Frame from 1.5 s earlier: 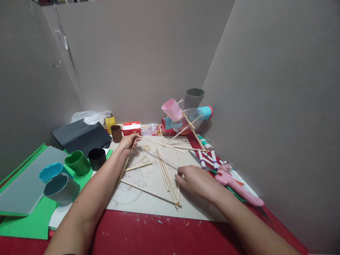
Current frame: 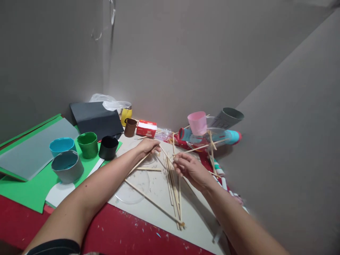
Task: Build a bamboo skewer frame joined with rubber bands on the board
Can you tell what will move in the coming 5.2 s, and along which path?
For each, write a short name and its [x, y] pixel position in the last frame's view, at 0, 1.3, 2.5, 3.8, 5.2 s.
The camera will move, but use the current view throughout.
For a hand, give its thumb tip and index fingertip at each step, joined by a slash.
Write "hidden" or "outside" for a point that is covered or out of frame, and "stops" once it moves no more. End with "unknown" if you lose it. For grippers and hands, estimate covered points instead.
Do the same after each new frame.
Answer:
bamboo skewer frame: [153, 203] [161, 210] [161, 211] [162, 214] [163, 218]
single bamboo skewer: [167, 157] [182, 209] [181, 219] [183, 233] [179, 219]
tan rubber band: [173, 159] [186, 173] [185, 179] [184, 179] [187, 178]
left hand: [162, 143]/[160, 146] [184, 169]/[178, 169] [187, 174]/[181, 172] [188, 187]/[182, 185] [189, 178]/[186, 175]
right hand: [173, 159]/[177, 161] [192, 175]/[194, 170] [188, 179]/[183, 178] [184, 176]/[186, 178] [192, 179]/[191, 172]

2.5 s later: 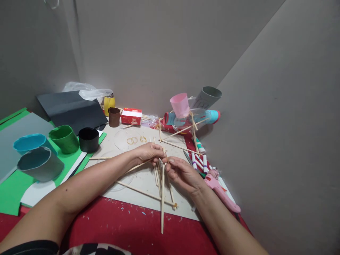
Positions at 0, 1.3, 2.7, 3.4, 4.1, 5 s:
bamboo skewer frame: [144, 193] [146, 196] [147, 199] [146, 200] [148, 202] [149, 202]
single bamboo skewer: [163, 197] [164, 209] [162, 198] [162, 199] [161, 200] [158, 191]
tan rubber band: [167, 161] [166, 161] [170, 160] [170, 156] [174, 159] [171, 156]
left hand: [168, 157]/[162, 156] [169, 168]/[163, 167] [170, 160]/[167, 158] [176, 162]/[166, 161] [178, 165]/[171, 165] [175, 159]/[170, 153]
right hand: [168, 161]/[164, 161] [165, 159]/[167, 161] [174, 161]/[173, 154] [177, 158]/[165, 152] [177, 159]/[176, 163] [175, 161]/[176, 162]

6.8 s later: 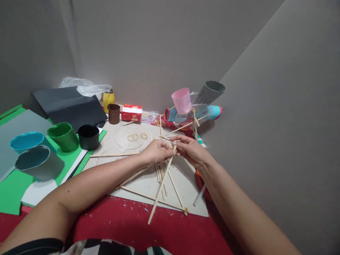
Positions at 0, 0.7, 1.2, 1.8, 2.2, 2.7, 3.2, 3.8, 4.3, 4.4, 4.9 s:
bamboo skewer frame: [152, 199] [151, 200] [151, 200] [151, 200] [151, 200] [153, 199] [155, 196] [156, 194] [154, 193] stops
single bamboo skewer: [162, 186] [160, 188] [160, 190] [160, 191] [159, 191] [161, 185] [192, 186] [196, 182] [196, 179] [196, 178] [197, 174]
tan rubber band: [174, 148] [171, 150] [172, 153] [172, 154] [172, 153] [169, 147] [170, 142] [168, 142] [167, 141] stops
left hand: [177, 152]/[172, 154] [172, 153]/[168, 154] [173, 154]/[169, 154] [175, 155]/[170, 155] [174, 155]/[170, 155] [175, 147]/[167, 148] [173, 139]/[171, 143] [170, 138]/[165, 143] [170, 138]/[162, 142] stops
right hand: [172, 143]/[171, 141] [173, 147]/[168, 146] [176, 152]/[168, 148] [176, 153]/[171, 151] [178, 154]/[174, 151] [160, 164]/[161, 167] [178, 158]/[171, 164] [181, 158]/[171, 154] [181, 157]/[171, 155] [181, 157]/[173, 156] [184, 158]/[177, 150]

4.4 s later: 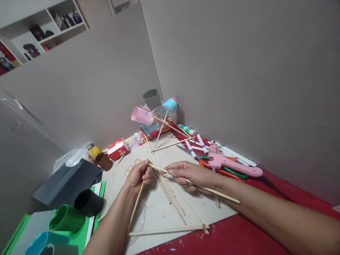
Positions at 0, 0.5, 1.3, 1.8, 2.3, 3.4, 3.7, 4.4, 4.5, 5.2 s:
bamboo skewer frame: [167, 230] [167, 230] [170, 231] [173, 232] [172, 232] [176, 239] [174, 236] [176, 233] [179, 234] outside
single bamboo skewer: [194, 184] [193, 179] [177, 158] [175, 162] [176, 160] [158, 156] [158, 155] [160, 159] [160, 160] [147, 178]
tan rubber band: [150, 164] [150, 164] [145, 163] [142, 165] [143, 165] [144, 165] [143, 164] [144, 167] [144, 167] [123, 192]
left hand: [150, 161]/[149, 167] [150, 161]/[148, 167] [145, 161]/[146, 163] [142, 163]/[142, 164] [142, 159]/[146, 163] [144, 165]/[144, 172] [144, 166]/[142, 172] [142, 170]/[142, 175] [141, 170]/[142, 175] [162, 172]/[166, 171]
right hand: [167, 173]/[162, 176] [170, 171]/[161, 168] [171, 155]/[166, 158] [167, 162]/[161, 162] [169, 158]/[165, 159] [179, 183]/[167, 171] [179, 170]/[172, 156] [175, 164]/[171, 149] [174, 160]/[170, 152] [166, 170]/[164, 169]

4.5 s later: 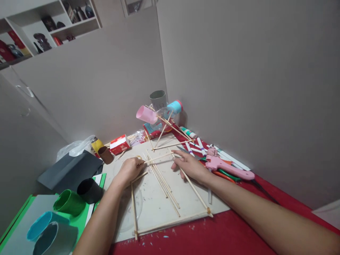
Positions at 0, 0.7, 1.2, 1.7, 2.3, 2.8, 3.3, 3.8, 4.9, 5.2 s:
bamboo skewer frame: [173, 224] [182, 245] [188, 251] [174, 248] outside outside [172, 235] [148, 211] [160, 216] [160, 217]
single bamboo skewer: [160, 157] [147, 172] [142, 173] [143, 174] [140, 173] [137, 174] [126, 171] [112, 166] [130, 185] [130, 185]
tan rubber band: [144, 162] [123, 182] [120, 187] [121, 191] hidden hidden [113, 202] [112, 193] [125, 212] [125, 212]
left hand: [142, 165]/[142, 170] [162, 167]/[165, 167] [156, 164]/[161, 160] [157, 164]/[162, 163] [157, 161]/[161, 162] [153, 162]/[156, 162] [138, 152]/[140, 151] [116, 140]/[116, 139] [138, 155]/[136, 154] [138, 156]/[137, 155]
right hand: [174, 158]/[170, 150] [166, 166]/[163, 165] [166, 166]/[165, 165] [166, 169]/[166, 166] [164, 171]/[162, 166] [163, 173]/[160, 168] [166, 168]/[161, 165] [185, 140]/[176, 149] [179, 150]/[178, 148] [180, 151]/[179, 150]

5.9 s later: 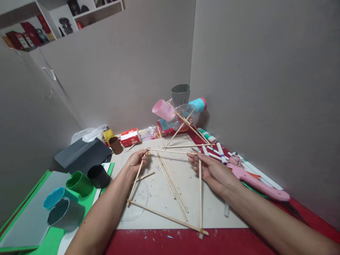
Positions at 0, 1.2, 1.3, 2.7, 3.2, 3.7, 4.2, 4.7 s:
single bamboo skewer: [137, 177] [139, 179] [140, 179] [140, 182] [139, 181] [140, 183] stops
tan rubber band: [129, 202] [131, 204] [132, 204] [132, 205] [131, 204] [132, 206] stops
left hand: [148, 151]/[148, 150] [149, 154]/[150, 152] [149, 154]/[150, 152] [149, 156]/[150, 155] [150, 156]/[150, 155] [151, 156]/[150, 156] stops
right hand: [195, 155]/[192, 153] [198, 158]/[192, 156] [199, 157]/[193, 155] [192, 191]/[184, 173] unknown

